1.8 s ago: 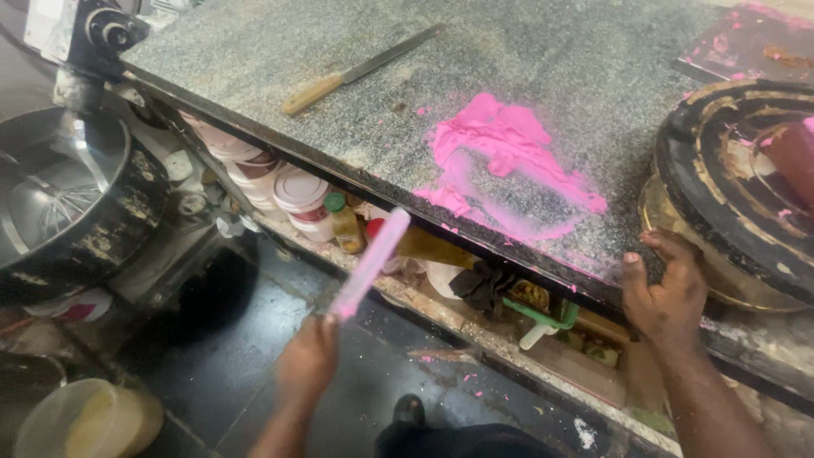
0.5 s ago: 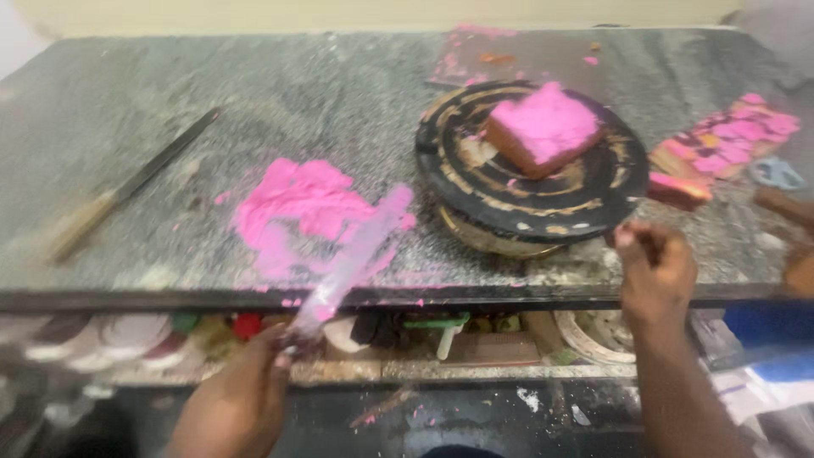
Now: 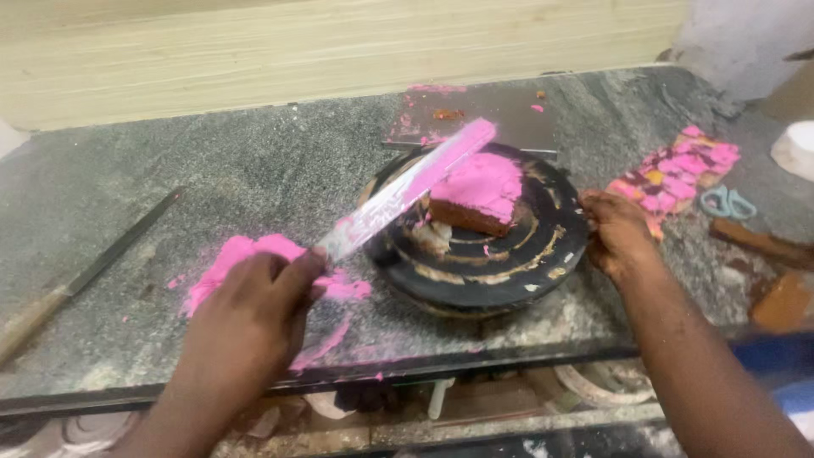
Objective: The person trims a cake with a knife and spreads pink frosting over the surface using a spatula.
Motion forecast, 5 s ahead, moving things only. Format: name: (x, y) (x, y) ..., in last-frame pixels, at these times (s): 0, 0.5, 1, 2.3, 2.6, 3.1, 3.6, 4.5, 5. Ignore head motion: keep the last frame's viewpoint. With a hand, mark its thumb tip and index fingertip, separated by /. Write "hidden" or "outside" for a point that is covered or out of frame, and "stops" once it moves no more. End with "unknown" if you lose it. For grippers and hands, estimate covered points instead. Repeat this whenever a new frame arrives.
metal frosting spatula: (397, 197) (435, 191) (426, 185) (451, 220) (477, 223) (472, 224) (449, 218) (402, 168) (393, 179)
square cake with pink frosting: (476, 192) (466, 190) (464, 201) (472, 205) (499, 199) (495, 207) (476, 188) (492, 165) (470, 186)
left hand: (315, 296)/(317, 261) (364, 266)/(368, 239) (364, 254)/(368, 228) (395, 302)/(397, 280) (418, 302)/(417, 277) (412, 302)/(411, 282) (390, 304)/(394, 292) (339, 300)/(346, 276) (335, 307)/(343, 279)
right hand: (582, 192)/(576, 189) (568, 239)/(553, 235) (567, 206)/(556, 210) (583, 249)/(565, 242) (580, 279)/(559, 265) (574, 223)/(576, 206) (494, 239)/(533, 135) (527, 153)/(523, 128) (504, 238)/(515, 134)

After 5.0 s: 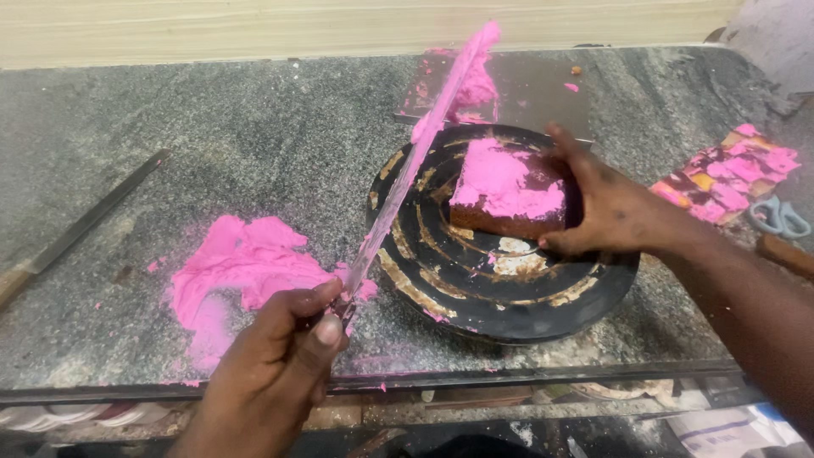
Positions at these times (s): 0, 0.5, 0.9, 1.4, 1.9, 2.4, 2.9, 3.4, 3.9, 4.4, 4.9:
metal frosting spatula: (410, 172) (425, 186) (430, 201) (419, 202) (460, 240) (509, 253) (519, 285) (463, 213) (491, 229) (490, 235) (493, 243)
square cake with pink frosting: (509, 190) (508, 190) (498, 189) (506, 194) (515, 201) (520, 199) (509, 193) (507, 188) (550, 204) (530, 201) (529, 202)
left hand: (333, 332)/(343, 292) (350, 326)/(357, 296) (356, 326)/(355, 306) (342, 336)/(343, 306) (399, 361)/(402, 321) (472, 371)/(463, 342) (478, 417)/(467, 386) (428, 320)/(408, 319) (467, 332)/(451, 318) (460, 348)/(452, 323) (459, 363)/(449, 332)
right hand: (536, 248)/(558, 119) (524, 251)/(541, 116) (513, 242)/(528, 115) (526, 257)/(539, 132) (628, 195)/(654, 177) (593, 294)/(577, 302) (615, 280)/(587, 289) (616, 209)/(590, 208) (611, 303)/(572, 308) (568, 312)/(551, 320) (594, 303)/(558, 316)

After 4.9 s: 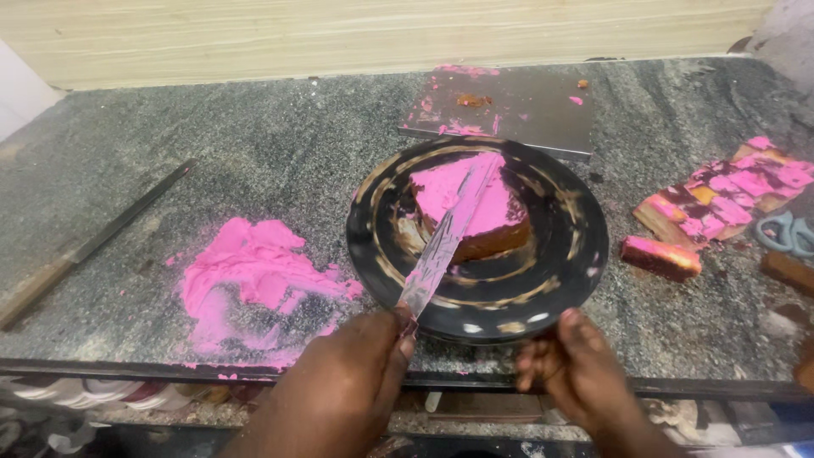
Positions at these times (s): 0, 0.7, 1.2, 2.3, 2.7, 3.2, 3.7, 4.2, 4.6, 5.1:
metal frosting spatula: (444, 243) (441, 249) (452, 258) (430, 285) (424, 284) (417, 286) (412, 289) (451, 323) (390, 206) (422, 224)
square cake with pink frosting: (469, 206) (461, 194) (469, 189) (468, 203) (463, 204) (453, 204) (453, 196) (455, 194) (454, 190) (462, 190)
left hand: (403, 349)/(402, 322) (403, 363)/(401, 330) (404, 376)/(401, 358) (397, 414)/(392, 384) (399, 414)/(395, 384) (396, 423)/(388, 395) (386, 429)/(381, 389) (397, 439)/(392, 398) (359, 291)/(354, 270) (377, 304)/(380, 284)
right hand: (568, 310)/(534, 322) (628, 266)/(592, 274) (561, 327)/(543, 344) (538, 346)/(510, 345) (577, 298)/(548, 309) (540, 326)/(521, 330) (556, 321)/(528, 324) (609, 273)/(582, 283) (598, 248)/(574, 246) (598, 220)/(574, 222)

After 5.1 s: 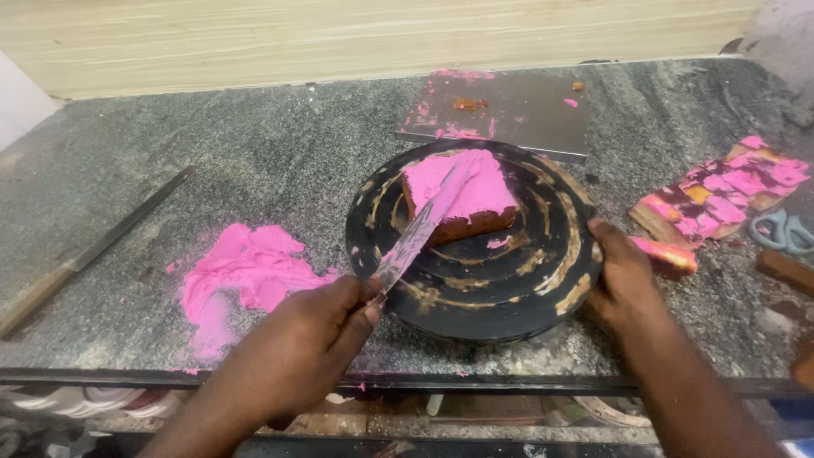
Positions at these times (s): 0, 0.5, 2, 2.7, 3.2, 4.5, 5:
metal frosting spatula: (420, 229) (433, 242) (441, 285) (421, 282) (427, 279) (414, 294) (406, 254)
square cake with pink frosting: (459, 195) (483, 197) (462, 211) (453, 191) (467, 189) (478, 220) (485, 209)
left hand: (377, 310)/(379, 290) (385, 331)/(392, 308) (408, 414)/(401, 375) (400, 432)/(389, 368) (412, 409)/(404, 371) (404, 431)/(396, 401) (363, 398)/(355, 360)
right hand: (596, 221)/(572, 223) (559, 347)/(527, 345) (540, 327)/(516, 329) (524, 348)/(499, 344) (527, 330)/(501, 344) (512, 333)/(487, 338) (607, 284)/(596, 270)

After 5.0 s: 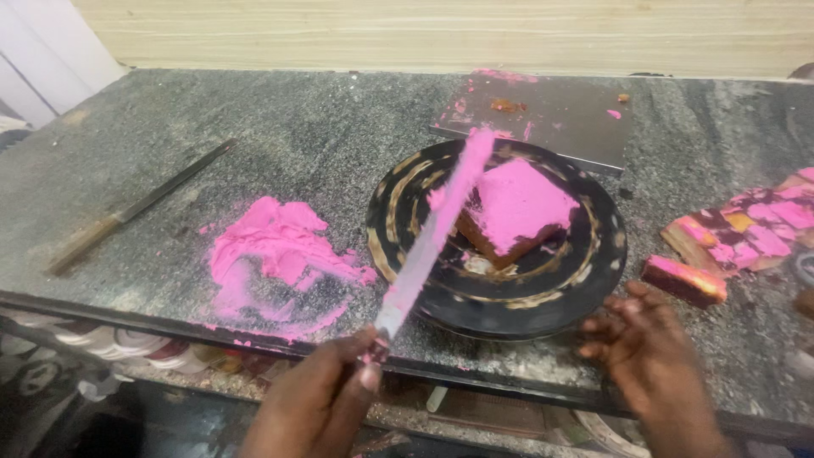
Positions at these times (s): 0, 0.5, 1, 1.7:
metal frosting spatula: (430, 240) (458, 230) (453, 313) (461, 212)
square cake with pink frosting: (514, 210) (522, 202) (523, 198) (502, 190)
left hand: (371, 372)/(367, 335) (389, 340)/(386, 304) (372, 396)/(377, 359) (378, 276)/(382, 253)
right hand: (631, 301)/(621, 286) (622, 285)/(614, 263) (645, 245)/(627, 238) (663, 272)/(610, 253)

